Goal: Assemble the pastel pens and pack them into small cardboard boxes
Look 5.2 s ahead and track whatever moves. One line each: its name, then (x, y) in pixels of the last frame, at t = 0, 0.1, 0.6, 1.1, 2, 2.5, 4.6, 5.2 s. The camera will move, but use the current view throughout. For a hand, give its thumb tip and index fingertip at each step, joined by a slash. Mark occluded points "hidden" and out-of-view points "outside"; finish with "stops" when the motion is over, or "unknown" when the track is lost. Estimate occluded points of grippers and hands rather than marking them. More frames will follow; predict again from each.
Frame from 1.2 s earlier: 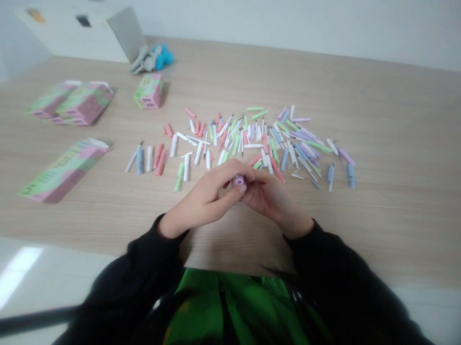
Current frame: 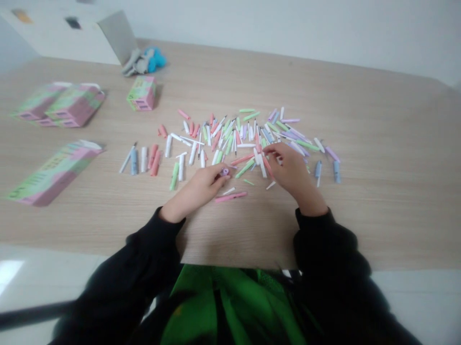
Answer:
purple pen barrel: (225, 172) (220, 163) (221, 177) (191, 166) (207, 220) (212, 219) hidden (105, 174)
pink pen barrel: (231, 196) (231, 196) (231, 196) (231, 196) (231, 196) (231, 196) (233, 193) (224, 171)
left hand: (228, 175)/(231, 178) (226, 170)/(228, 174) (225, 180)/(228, 184) (201, 165)/(205, 171) (213, 220)/(216, 224) (215, 224)/(217, 232) unknown
right hand: (271, 157)/(260, 155) (293, 154)/(284, 152) (313, 169)/(305, 168) (296, 175)/(287, 173) (293, 181)/(285, 180) (290, 185)/(282, 185) (244, 194)/(238, 194) (226, 183)/(231, 176)

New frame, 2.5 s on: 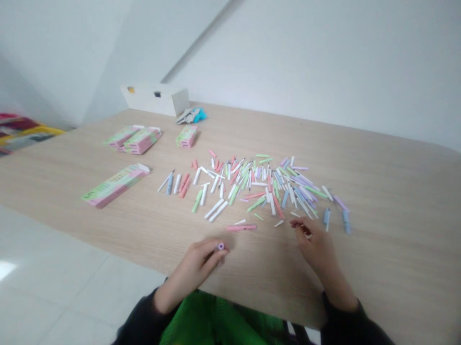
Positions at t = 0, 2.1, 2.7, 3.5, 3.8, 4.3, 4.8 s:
purple pen barrel: (221, 247) hidden (147, 192) stops
pink pen barrel: (241, 227) (245, 225) (240, 205) (205, 178) (204, 168) (209, 175) (194, 169)
right hand: (297, 226)/(289, 226) (253, 227)/(248, 227) (241, 214)/(245, 209) (287, 171)/(284, 172) (254, 185)/(252, 189) (236, 188)/(227, 184) (281, 299)/(275, 298)

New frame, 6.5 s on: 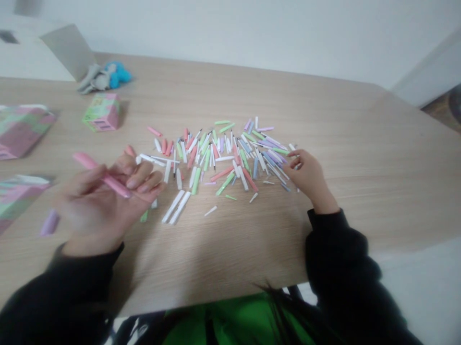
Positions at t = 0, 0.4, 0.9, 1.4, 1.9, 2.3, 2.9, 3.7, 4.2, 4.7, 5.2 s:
pink pen barrel: (103, 175) (105, 175) (108, 175) (128, 167) (149, 182) (162, 192) (171, 198) (192, 209) (196, 210) (192, 206) (192, 207)
white pen refill: hidden hidden hidden (292, 169) (223, 169) (195, 203) (195, 208) (207, 216) (209, 216) (205, 222) (235, 177)
left hand: (114, 168)/(124, 176) (113, 167)/(125, 179) (122, 164)/(139, 177) (167, 172)/(165, 173) (182, 185)/(197, 179) (198, 192)/(194, 209) (195, 195)/(193, 216) (215, 210)/(210, 227) (219, 212)/(215, 227) (220, 211)/(217, 226) (207, 202)/(208, 211)
right hand: (285, 166)/(286, 156) (282, 173)/(279, 175) (279, 175)/(278, 177) (282, 168)/(282, 169) (233, 175)/(230, 168) (214, 198)/(213, 196) (274, 170)/(270, 173) (239, 174)/(234, 171) (224, 179)/(222, 186) (209, 197)/(217, 209) (260, 152)/(252, 164)

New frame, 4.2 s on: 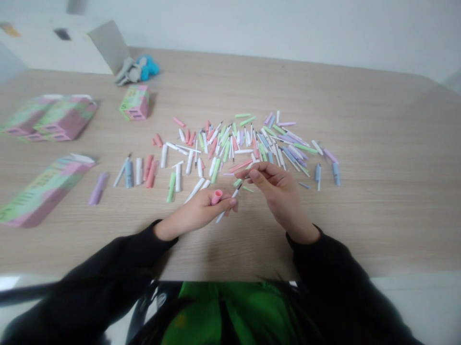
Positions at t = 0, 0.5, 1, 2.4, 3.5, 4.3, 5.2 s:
pink pen barrel: (217, 197) (213, 193) (214, 194) (214, 200) (214, 190) (138, 163) (171, 171)
pink pen tip section: (179, 122) (179, 122) (179, 122) (179, 122) (179, 122) (176, 119) (192, 111)
white pen refill: (228, 204) (226, 208) (259, 168) (229, 179) hidden hidden hidden
left hand: (238, 201)/(233, 215) (240, 200)/(235, 214) (229, 190)/(229, 199) (230, 182)/(227, 195) (227, 181)/(224, 193) (144, 149)/(151, 166) (175, 160)/(176, 176)
right hand: (247, 170)/(244, 176) (234, 184)/(238, 197) (288, 143)/(278, 156) (227, 183)/(227, 186) (234, 182)/(234, 178) (174, 125)/(177, 118) (187, 127)/(194, 119)

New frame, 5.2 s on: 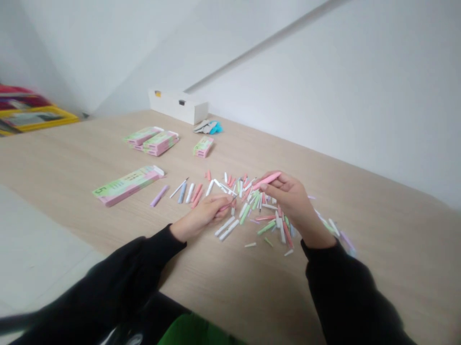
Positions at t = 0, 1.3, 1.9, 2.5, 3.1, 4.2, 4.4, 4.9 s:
pink pen barrel: (226, 204) (252, 229) (254, 232) (255, 238) (261, 241) (251, 232) stops
pink pen tip section: (267, 180) (282, 219) (282, 221) (285, 229) (287, 235) (277, 228) stops
left hand: (233, 198)/(227, 209) (256, 228)/(256, 241) (256, 234)/(249, 243) (261, 237)/(259, 247) (264, 245)/(263, 252) (260, 228)/(249, 235) (255, 217)/(249, 232) (255, 221)/(249, 230)
right hand: (258, 185)/(260, 181) (266, 224)/(267, 219) (267, 227)/(268, 220) (268, 235)/(265, 230) (263, 237)/(269, 241) (262, 231)/(263, 230) stops

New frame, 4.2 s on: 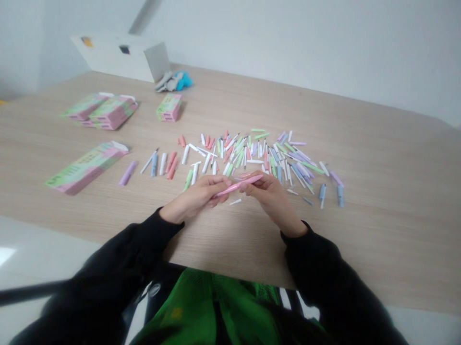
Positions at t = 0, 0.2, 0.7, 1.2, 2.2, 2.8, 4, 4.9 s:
pink pen barrel: (228, 190) (224, 190) (227, 190) (236, 184) (251, 174) (251, 175) (241, 198) (212, 218)
pink pen tip section: (251, 179) (250, 181) (250, 181) (252, 181) (265, 169) (265, 171) (289, 185) (231, 215)
pink and green cardboard pen box: (86, 168) (86, 168) (86, 168) (86, 168) (86, 168) (68, 155) (186, 218) (181, 219)
left hand: (237, 184)/(228, 193) (231, 174)/(228, 190) (233, 178)/(229, 188) (235, 182)/(230, 181) (117, 152)/(91, 142) (114, 161)/(93, 161) (187, 230)/(183, 191) (186, 225)/(183, 190)
right hand: (237, 186)/(242, 185) (237, 186)/(242, 187) (236, 187)/(240, 186) (236, 186)/(241, 185) (268, 163)/(273, 169) (264, 168)/(268, 167) (275, 185)/(270, 188) (218, 230)/(213, 212)

